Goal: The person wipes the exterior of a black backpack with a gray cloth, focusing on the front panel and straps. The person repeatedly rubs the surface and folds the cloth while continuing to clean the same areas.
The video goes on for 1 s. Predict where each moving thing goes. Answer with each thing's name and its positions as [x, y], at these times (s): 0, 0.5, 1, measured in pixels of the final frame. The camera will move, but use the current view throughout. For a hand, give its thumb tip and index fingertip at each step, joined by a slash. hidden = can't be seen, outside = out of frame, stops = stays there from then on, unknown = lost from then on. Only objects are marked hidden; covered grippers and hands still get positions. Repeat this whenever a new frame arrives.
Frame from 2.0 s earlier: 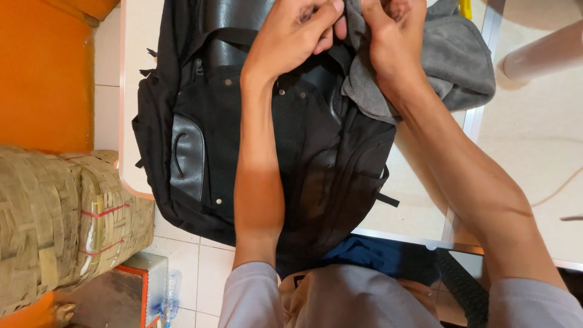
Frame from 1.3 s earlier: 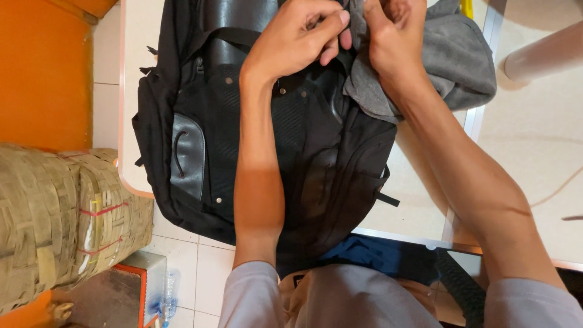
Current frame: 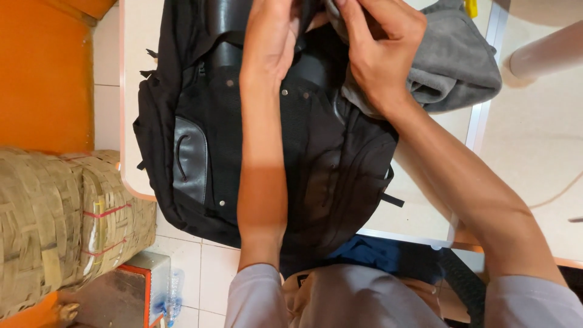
right hand: outside/[355, 28] [313, 34]/[320, 40] outside/[415, 7]

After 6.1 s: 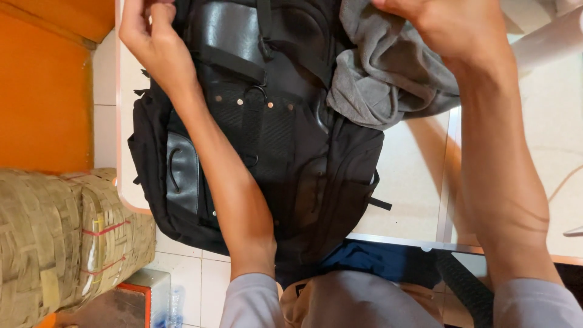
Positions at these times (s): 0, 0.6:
left hand: [166, 3]/[169, 8] [285, 91]/[290, 66]
right hand: [373, 7]/outside [337, 23]/[354, 1]

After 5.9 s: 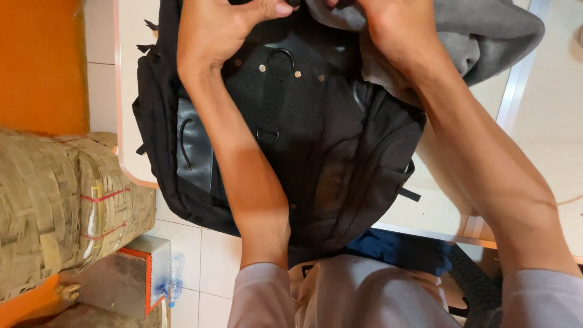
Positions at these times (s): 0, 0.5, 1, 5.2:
gray cloth: hidden [457, 46] [459, 47] [447, 52]

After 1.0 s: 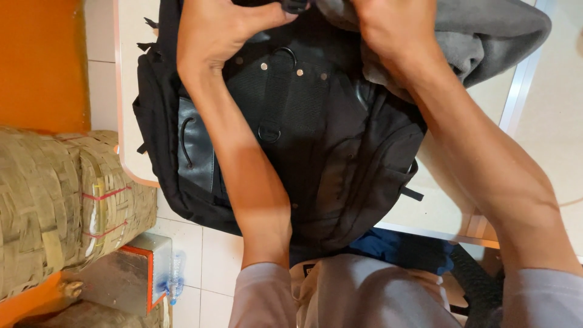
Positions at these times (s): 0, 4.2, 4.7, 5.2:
gray cloth: [460, 44] [448, 49] [440, 48] [433, 48]
white plastic bottle: hidden outside [574, 23] [552, 18]
left hand: [294, 7]/[256, 1] outside unknown
right hand: [302, 2]/[344, 7] [556, 82]/[576, 90] unknown

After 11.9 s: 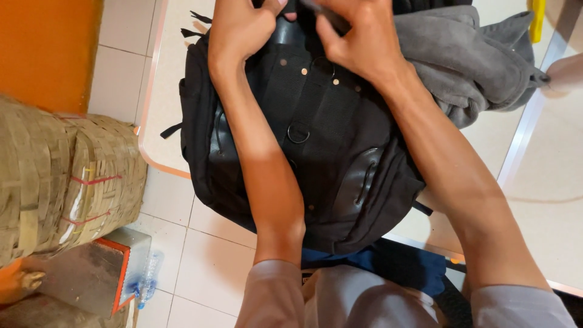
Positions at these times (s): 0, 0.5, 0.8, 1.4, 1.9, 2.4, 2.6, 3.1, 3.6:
left hand: outside/[280, 2] [281, 1]/outside [286, 11]/[294, 1] [287, 11]/[296, 8] [287, 12]/[297, 11] [287, 12]/[297, 11] [290, 12]/[300, 12] [285, 8]/[296, 8] [284, 5]/[290, 4]
right hand: [323, 8]/[329, 15] [307, 15]/[301, 5] [301, 24]/[311, 13] [316, 31]/[315, 13] [313, 34]/[314, 18] [327, 35]/[335, 29] [324, 28]/[321, 20] unknown

